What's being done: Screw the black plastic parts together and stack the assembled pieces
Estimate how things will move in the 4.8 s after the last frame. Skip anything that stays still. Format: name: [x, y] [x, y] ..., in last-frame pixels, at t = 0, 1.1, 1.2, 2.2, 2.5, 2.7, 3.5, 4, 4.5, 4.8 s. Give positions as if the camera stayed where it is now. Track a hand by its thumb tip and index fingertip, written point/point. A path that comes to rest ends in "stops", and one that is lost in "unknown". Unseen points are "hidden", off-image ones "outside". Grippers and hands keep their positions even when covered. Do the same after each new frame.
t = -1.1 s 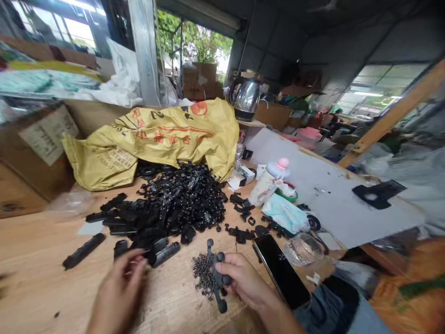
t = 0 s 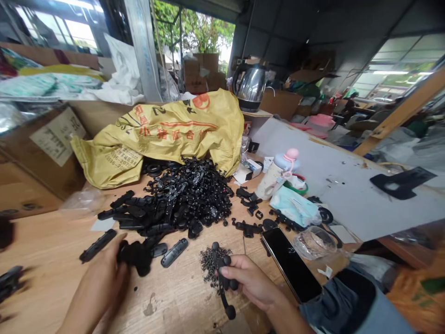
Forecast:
black plastic bracket with round knobs: [222, 276] [216, 281] [217, 277] [215, 286] [210, 286] [208, 285] [208, 287] [208, 291] [201, 283] [198, 283]
black oblong plastic cover: [129, 252] [200, 276] [199, 272] [197, 285] [197, 286] [196, 289] [197, 286] [203, 292] [198, 288] [194, 285]
purple-handled screwdriver: hidden [246, 256] [246, 256] [246, 256] [246, 256] [246, 256] [246, 256] [246, 256] [246, 256] [249, 265]
left hand: [123, 260]/[127, 235] [199, 272]/[199, 261] [199, 271]/[198, 256] [194, 275]/[200, 260] [197, 277]/[202, 260] [195, 280]/[201, 262] [198, 281]/[205, 264] [206, 284]/[216, 274] [208, 279]/[208, 276] [202, 272]/[205, 270]
right hand: [220, 270]/[219, 275] [215, 274]/[210, 272] [216, 269]/[208, 268] [214, 278]/[206, 281] [209, 281]/[201, 284] [205, 282]/[200, 286] [205, 282]/[206, 280] [204, 291]/[215, 279] [216, 284]/[220, 283] [252, 265]/[244, 267]

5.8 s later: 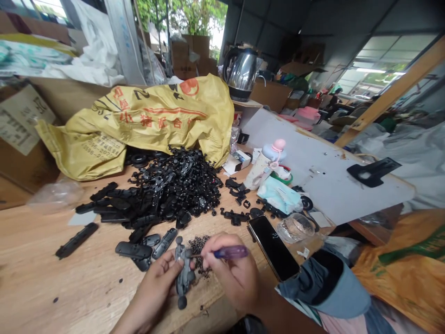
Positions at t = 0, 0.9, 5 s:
black plastic bracket with round knobs: [184, 271] [172, 267] hidden
black oblong plastic cover: [180, 274] [169, 270] hidden
purple-handled screwdriver: [220, 253] [237, 254] [235, 262]
left hand: [188, 259]/[193, 252] [173, 256]/[176, 252] unknown
right hand: [209, 257]/[205, 252] [237, 256]/[226, 254] [168, 179]/[165, 178]

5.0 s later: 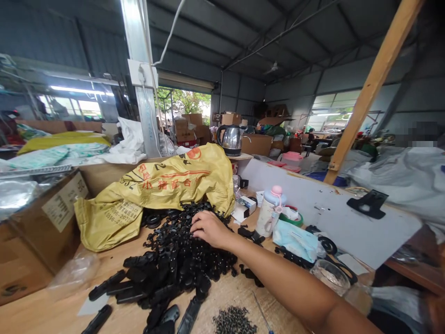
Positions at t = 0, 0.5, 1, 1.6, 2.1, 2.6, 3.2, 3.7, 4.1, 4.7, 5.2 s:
black plastic bracket with round knobs: hidden hidden [212, 276] [214, 282] [211, 308] outside [219, 321] [238, 313] [242, 320] [236, 332] outside
right hand: [191, 237]/[189, 236] [202, 290]/[200, 284] [221, 291]/[213, 266] [222, 275]/[215, 266] [224, 294]/[212, 286] [227, 314]/[215, 307] [234, 327]/outside [230, 308]/[244, 314] [231, 313]/[241, 320] [226, 325]/[224, 328] [221, 333]/outside

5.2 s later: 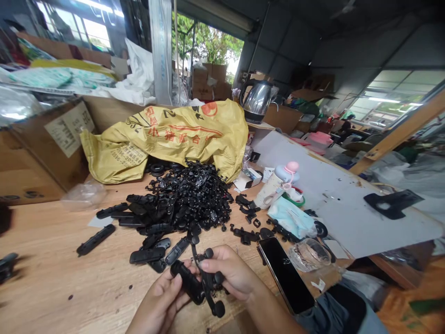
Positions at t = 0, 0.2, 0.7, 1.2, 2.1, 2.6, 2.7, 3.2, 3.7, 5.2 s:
purple-handled screwdriver: [246, 282] [246, 282] [246, 282] [246, 282] [246, 282] [246, 282] [246, 282] [246, 282] [245, 264] [219, 275]
black plastic bracket with round knobs: [208, 276] [201, 280] [199, 285] [200, 282] [197, 282] [194, 284] [195, 284] [182, 292] [195, 296] [195, 296]
black oblong plastic cover: [188, 281] [189, 286] [187, 287] [186, 281] [187, 282] [190, 285] [191, 285] [180, 293] [193, 298] [192, 299]
left hand: [182, 272]/[191, 260] [190, 281]/[195, 264] [187, 277]/[192, 260] [184, 267]/[191, 251] [187, 266]/[194, 252] [190, 269]/[196, 257] [191, 269]/[198, 258] [189, 270]/[189, 271] [204, 275]/[205, 277] [207, 279]/[206, 279]
right hand: [200, 266]/[192, 266] [195, 271]/[192, 273] [191, 276]/[195, 282] [193, 274]/[192, 279] [191, 275]/[199, 283] [188, 283]/[206, 274] [187, 283]/[206, 276] [243, 266]/[236, 269] [240, 266]/[242, 257] [216, 274]/[209, 276]

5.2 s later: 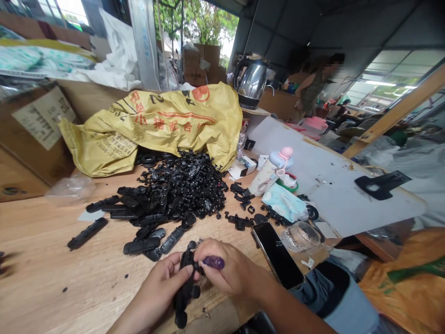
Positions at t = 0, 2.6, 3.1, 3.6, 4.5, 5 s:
purple-handled screwdriver: [209, 263] hidden [241, 249] stops
black plastic bracket with round knobs: hidden hidden [213, 203] [203, 219] [196, 255] [194, 260]
right hand: [206, 262]/[198, 263] [226, 219]/[221, 216] [218, 198]/[215, 198] [208, 204]/[212, 208] [192, 250]/[193, 250] [192, 254]/[192, 253]

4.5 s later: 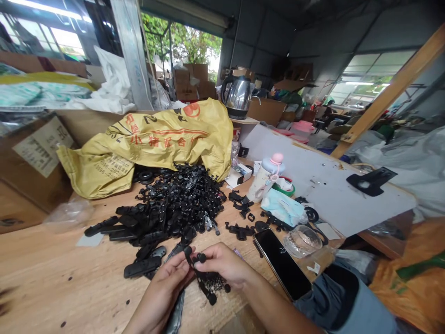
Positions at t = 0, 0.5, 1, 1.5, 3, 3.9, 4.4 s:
black plastic bracket with round knobs: [199, 274] [197, 279] [204, 270] [209, 271] [205, 284] [197, 296] [198, 293]
black oblong plastic cover: [177, 311] [177, 311] [173, 319] [169, 327] [188, 289] stops
left hand: [190, 261]/[193, 250] [190, 265]/[189, 261] [191, 267]/[200, 268] [186, 274]/[193, 280] [189, 285]/[191, 266] [191, 289]/[190, 269] [191, 282]/[196, 266]
right hand: [194, 268]/[195, 268] [194, 272]/[194, 271] [198, 266]/[199, 269] [203, 264]/[209, 269] [202, 275]/[197, 274] [191, 290]/[195, 293] [195, 285]/[196, 291]

